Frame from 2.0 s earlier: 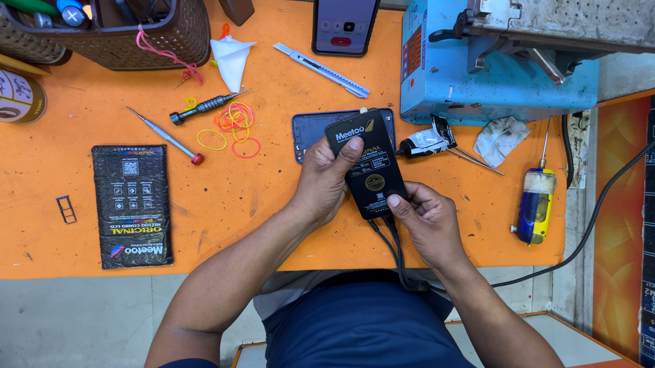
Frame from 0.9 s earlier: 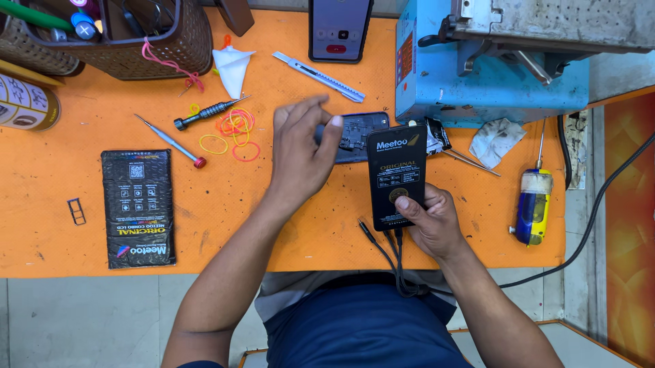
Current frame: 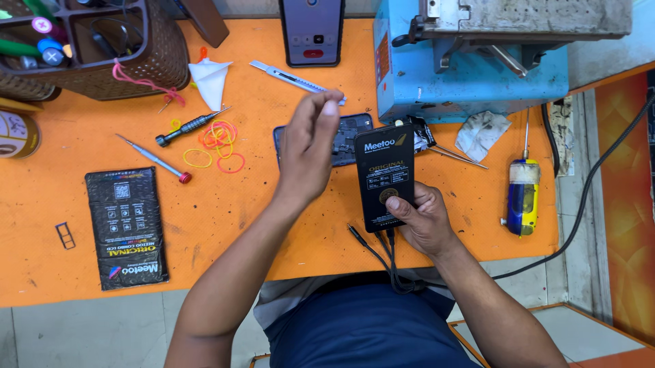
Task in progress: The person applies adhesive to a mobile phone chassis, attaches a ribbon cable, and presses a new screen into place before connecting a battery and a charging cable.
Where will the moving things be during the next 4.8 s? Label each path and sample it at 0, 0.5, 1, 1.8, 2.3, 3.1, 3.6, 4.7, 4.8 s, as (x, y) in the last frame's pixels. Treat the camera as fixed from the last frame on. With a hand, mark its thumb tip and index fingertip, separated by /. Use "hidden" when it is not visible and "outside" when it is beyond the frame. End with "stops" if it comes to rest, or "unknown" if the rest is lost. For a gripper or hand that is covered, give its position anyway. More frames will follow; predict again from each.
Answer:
phone with black Meetoo screen film: (386, 178) (370, 173) (363, 168) (339, 153) (332, 140) (324, 133) (319, 138) stops
black multi-head charging cable: (406, 286) (406, 286) (406, 286) (379, 245) (378, 271) stops
white charging cable: hidden hidden hidden hidden hidden (615, 161) hidden (531, 170) (530, 170)
left hand: (333, 110)/(341, 107) (369, 150)/(376, 151) (356, 145)/(363, 141) (316, 130)/(324, 117) (306, 119)/(313, 110) (296, 111)/(309, 106) (291, 111)/(305, 108) (287, 113)/(300, 114) (287, 113)/(300, 114)
right hand: (392, 201)/(386, 197) (377, 198)/(369, 190) (378, 199)/(375, 187) (376, 210)/(383, 195) outside (567, 227)/(559, 232) unknown

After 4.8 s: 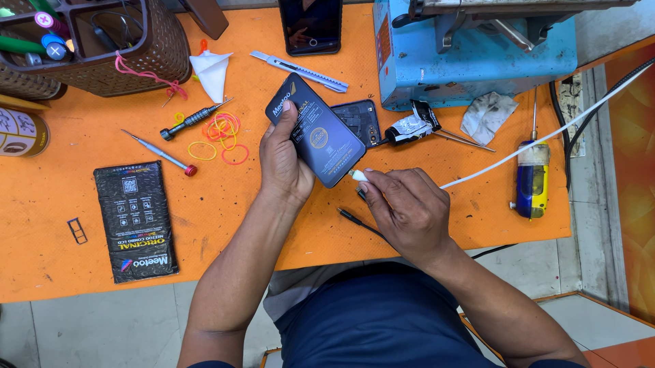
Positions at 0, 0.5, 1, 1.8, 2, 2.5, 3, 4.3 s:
phone with black Meetoo screen film: (315, 130) (313, 126) (314, 125) (344, 140) (349, 142) (358, 149) stops
left hand: (286, 102)/(299, 103) (283, 104)/(291, 98) (286, 105)/(294, 98) (324, 117)/(339, 114) (334, 122)/(346, 114) (346, 128)/(355, 125) (340, 124)/(359, 128) (343, 131)/(360, 125)
right hand: (364, 183)/(368, 171) (369, 173)/(372, 165) (366, 177)/(371, 169) (380, 181)/(373, 170) (384, 183)/(379, 177) stops

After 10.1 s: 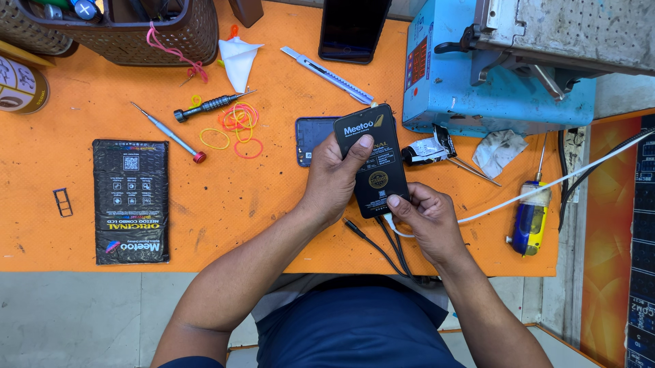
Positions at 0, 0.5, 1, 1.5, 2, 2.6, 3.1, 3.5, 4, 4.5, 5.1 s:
phone with black Meetoo screen film: (372, 160) (372, 161) (373, 161) (373, 162) (373, 163) (385, 170) (401, 172) (383, 163) (434, 162) (436, 166) (430, 170)
left hand: (368, 138)/(376, 135) (369, 138)/(378, 135) (372, 141)/(381, 134) (371, 141)/(379, 135) (370, 138)/(379, 134) (384, 147)/(393, 148) (368, 137)/(398, 139) (409, 200)/(393, 129) (404, 181)/(409, 136) (401, 179)/(408, 143) (404, 182)/(407, 136)
right hand: (392, 199)/(386, 196) (393, 199)/(386, 196) (392, 200)/(386, 197) (392, 201)/(387, 199) (396, 199)/(388, 196) (394, 186)/(388, 177) (410, 186)/(402, 177) (391, 201)/(400, 174) (449, 182)/(440, 166) (450, 188)/(441, 172) (437, 194)/(436, 180)

